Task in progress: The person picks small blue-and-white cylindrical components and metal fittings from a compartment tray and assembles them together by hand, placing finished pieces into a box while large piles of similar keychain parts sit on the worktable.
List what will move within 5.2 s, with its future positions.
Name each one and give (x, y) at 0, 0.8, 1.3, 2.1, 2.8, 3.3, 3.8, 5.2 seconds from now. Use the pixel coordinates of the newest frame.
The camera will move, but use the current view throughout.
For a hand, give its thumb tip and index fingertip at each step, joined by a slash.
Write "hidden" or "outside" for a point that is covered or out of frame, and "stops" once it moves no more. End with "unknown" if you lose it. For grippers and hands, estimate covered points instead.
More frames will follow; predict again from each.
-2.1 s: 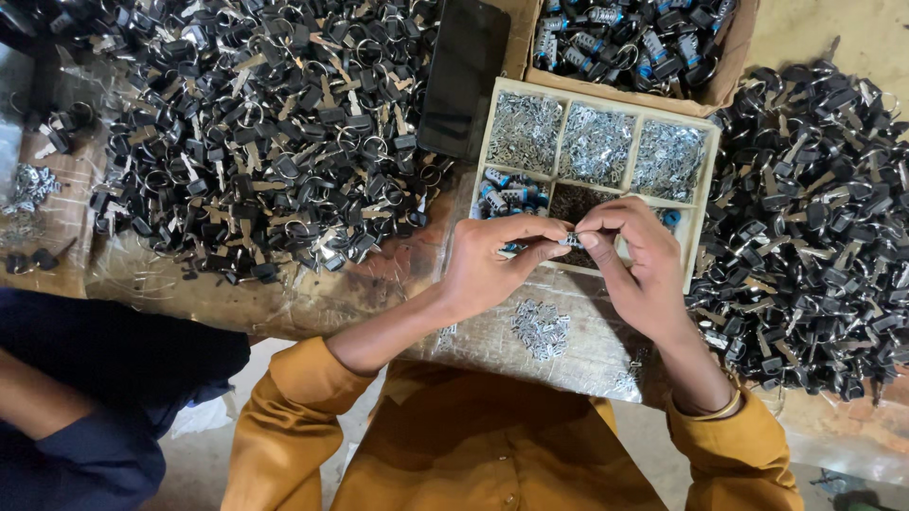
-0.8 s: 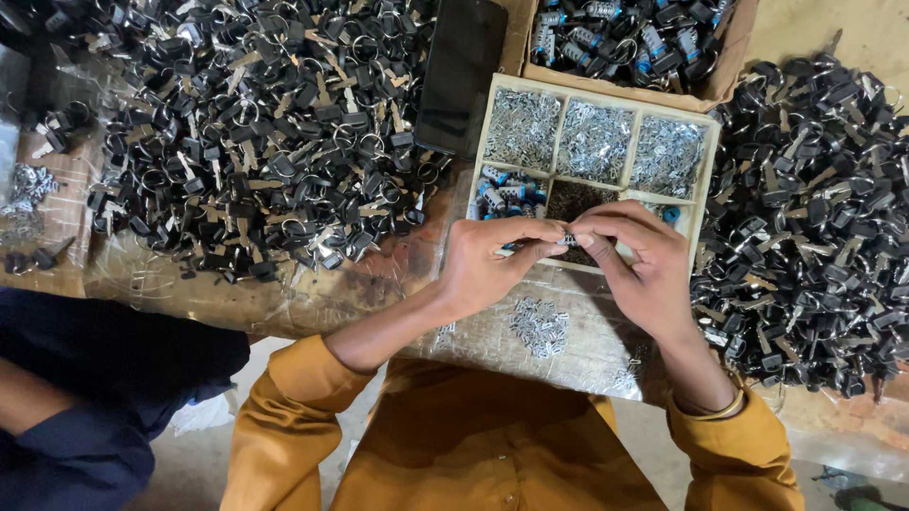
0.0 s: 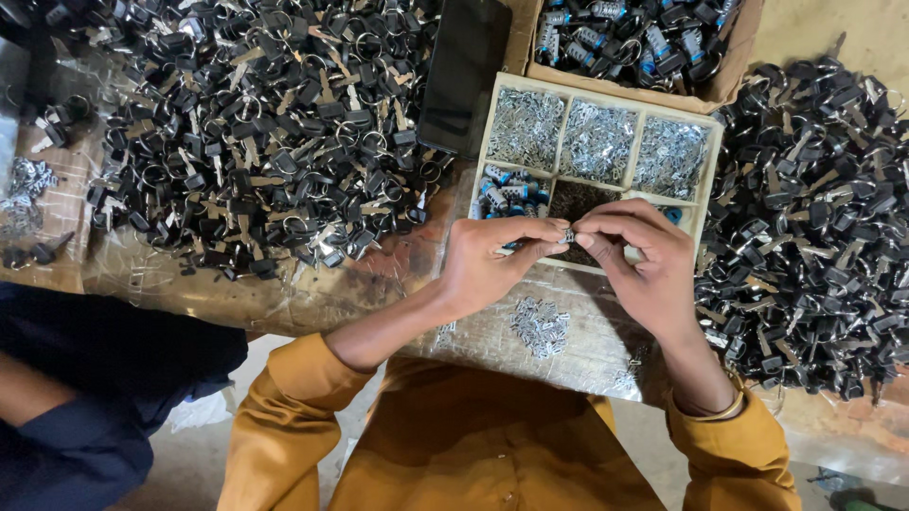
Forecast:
blue-and-white lock cylinder: (565, 236) (566, 232) (569, 224) (512, 293) (514, 370) (517, 367) (528, 367) (520, 375)
left hand: (554, 244)/(557, 228) (553, 243)/(556, 228) (555, 235)/(553, 220) (501, 305)/(496, 285) (507, 382)/(503, 366) (511, 379)/(507, 364) (520, 378)/(517, 363) (509, 386)/(509, 372)
right hand: (586, 237)/(584, 225) (588, 237)/(587, 219) (602, 249)/(603, 235) (577, 363)/(588, 337) (566, 390)/(570, 363) (565, 389)/(575, 356) (565, 386)/(571, 377) (575, 404)/(611, 368)

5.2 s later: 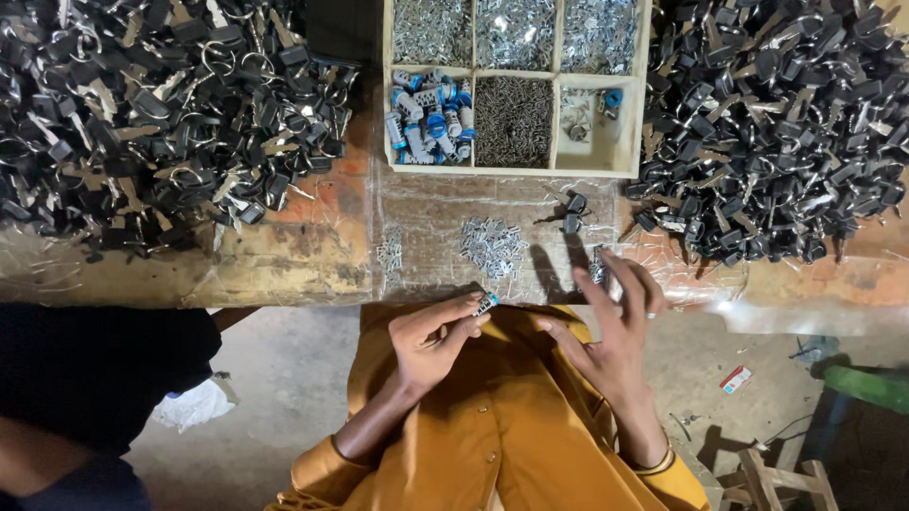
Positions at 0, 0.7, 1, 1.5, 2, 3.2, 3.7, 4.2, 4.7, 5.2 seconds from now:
blue-and-white lock cylinder: (484, 304) (486, 294) (489, 294) (484, 296) (485, 293) (483, 290) (486, 290) (485, 293) (482, 290) (451, 290)
left hand: (475, 317)/(472, 303) (479, 309)/(473, 292) (482, 308)/(477, 291) (475, 310)/(471, 296) (477, 306)/(470, 289) (475, 306)/(468, 289) (474, 307)/(473, 294) (477, 307)/(470, 293) (477, 303)/(472, 286) (439, 304)/(438, 293)
right hand: (542, 321)/(571, 279) (517, 305)/(519, 298) (506, 303)/(528, 279) (519, 311)/(525, 293) (528, 312)/(524, 307) (534, 318)/(523, 312) (496, 302)/(504, 291) (531, 306)/(536, 278) (495, 308)/(496, 297) (465, 306)/(458, 286)

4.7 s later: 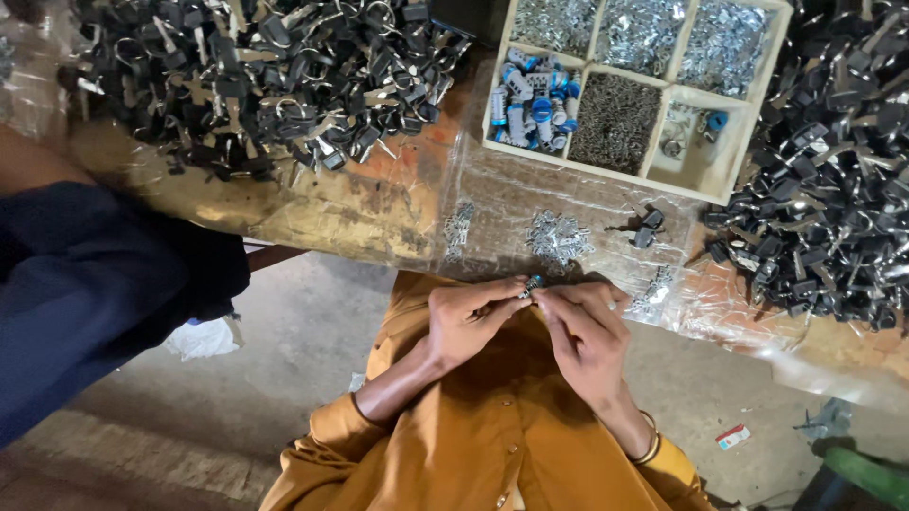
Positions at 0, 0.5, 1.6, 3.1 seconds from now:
blue-and-white lock cylinder: (530, 287) (500, 280) (530, 288) (530, 294)
left hand: (521, 299)/(520, 281) (483, 291)/(486, 281) (514, 301)/(515, 283) (519, 306)/(515, 290)
right hand: (541, 307)/(546, 296) (511, 299)/(511, 277) (543, 305)/(548, 286) (600, 320)/(646, 284)

